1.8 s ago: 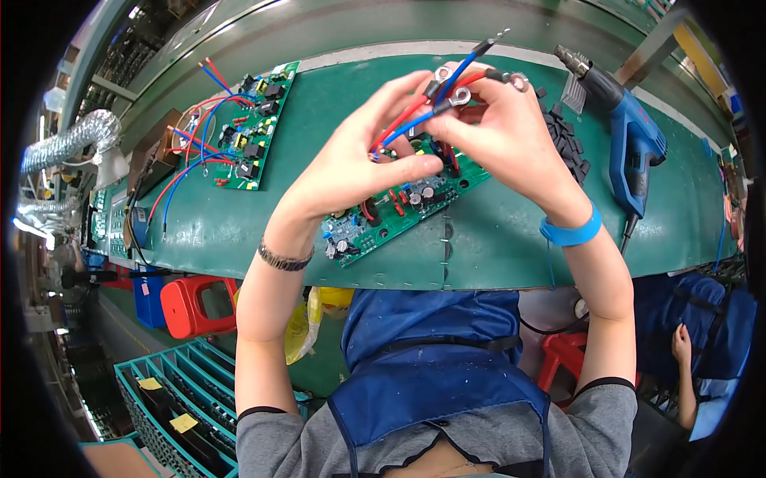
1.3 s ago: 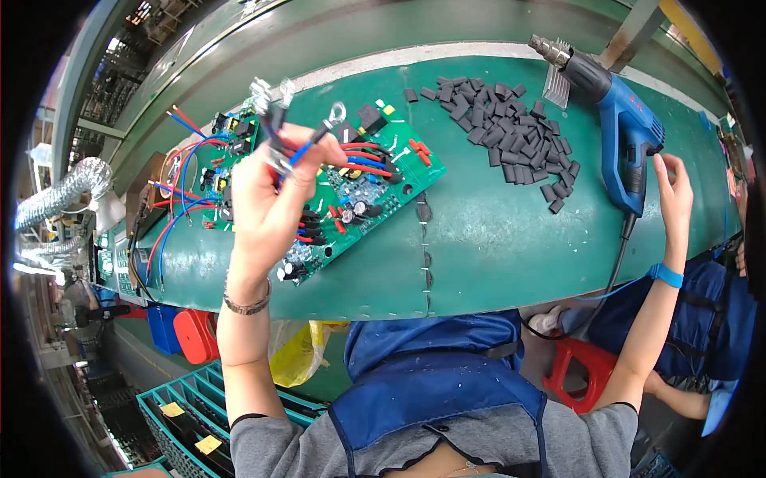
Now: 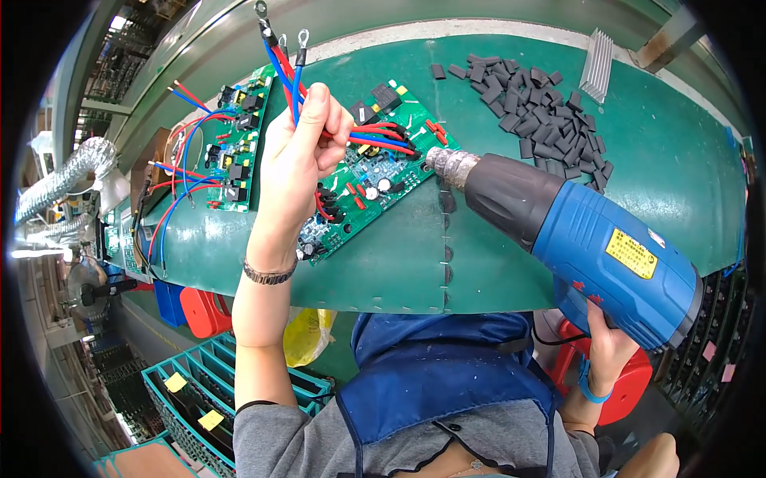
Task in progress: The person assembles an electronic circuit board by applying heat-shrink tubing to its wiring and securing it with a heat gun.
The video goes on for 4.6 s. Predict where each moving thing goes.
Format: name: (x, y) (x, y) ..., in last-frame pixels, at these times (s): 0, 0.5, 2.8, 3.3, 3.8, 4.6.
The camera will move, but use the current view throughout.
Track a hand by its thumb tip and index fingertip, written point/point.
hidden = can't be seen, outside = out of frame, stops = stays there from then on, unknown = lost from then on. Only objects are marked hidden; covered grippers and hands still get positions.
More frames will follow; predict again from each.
green circuit board with red and blue wires: (359, 177) (358, 176) (353, 202) (351, 200) (348, 205) (370, 190)
blue heat gun: (586, 239) (584, 236) hidden hidden (526, 279) (588, 252)
left hand: (315, 83)/(328, 129) (312, 85)/(329, 133) (317, 81)/(349, 129) (350, 95)/(365, 133) (385, 122)/(357, 158) (347, 40)/(334, 97)

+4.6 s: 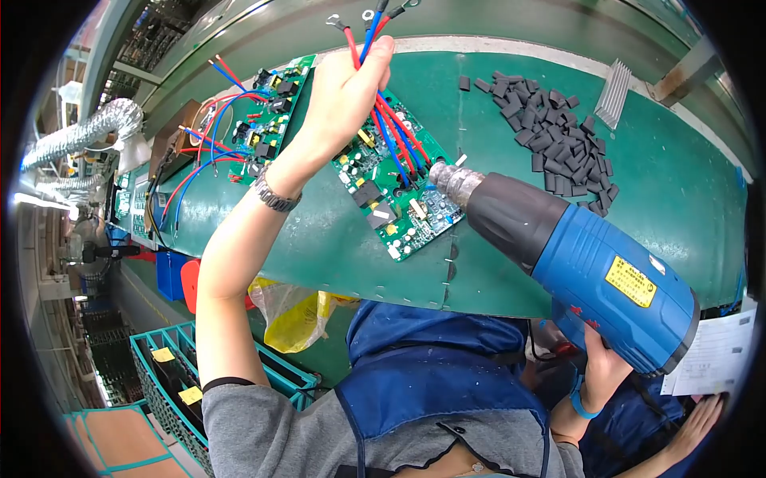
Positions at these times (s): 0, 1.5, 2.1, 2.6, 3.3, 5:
blue heat gun: (586, 261) (597, 190) (580, 167) (597, 223) (582, 258) (610, 204)
left hand: (392, 42)/(372, 91) (365, 69)/(384, 81) (367, 67)/(387, 79) (371, 69)/(390, 80) (376, 64)/(398, 81) (272, 123)/(287, 112)
right hand: (589, 327)/(616, 305) (603, 274)/(631, 257) (598, 258)/(631, 238) (606, 297)/(642, 271) (596, 323)/(638, 296) (607, 301)/(630, 285)

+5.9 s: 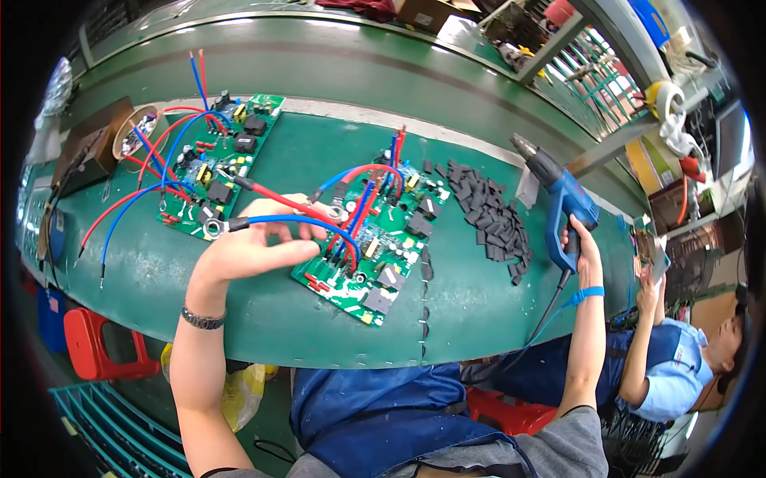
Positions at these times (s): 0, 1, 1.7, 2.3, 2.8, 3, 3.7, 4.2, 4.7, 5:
green circuit board with red and blue wires: (376, 237) (360, 246) (551, 255) (600, 248) (611, 256) (611, 256) (588, 250) (598, 255) stops
left hand: (314, 251)/(325, 217) (270, 178)/(322, 195) (257, 155)/(287, 174) (270, 175)/(284, 188) (261, 185)/(269, 189) (253, 184)/(262, 187) (230, 177)/(237, 178) (217, 177)/(222, 175) (211, 175)/(216, 173) (208, 174)/(213, 173)
right hand: (573, 214)/(569, 225) (341, 221)/(359, 162) (592, 233)/(594, 212) (610, 240)/(618, 231) (558, 299)/(569, 290) (561, 298)/(567, 294) (587, 274)/(599, 273) (598, 277)/(613, 272) (596, 289)/(606, 280) (593, 290)/(591, 281)

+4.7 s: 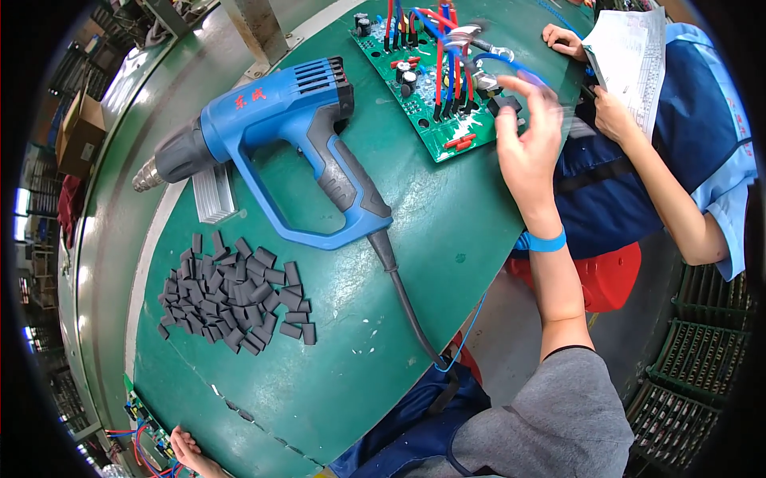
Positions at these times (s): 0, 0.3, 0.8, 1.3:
right hand: (508, 113)/(508, 83) (501, 122)/(481, 117) stops

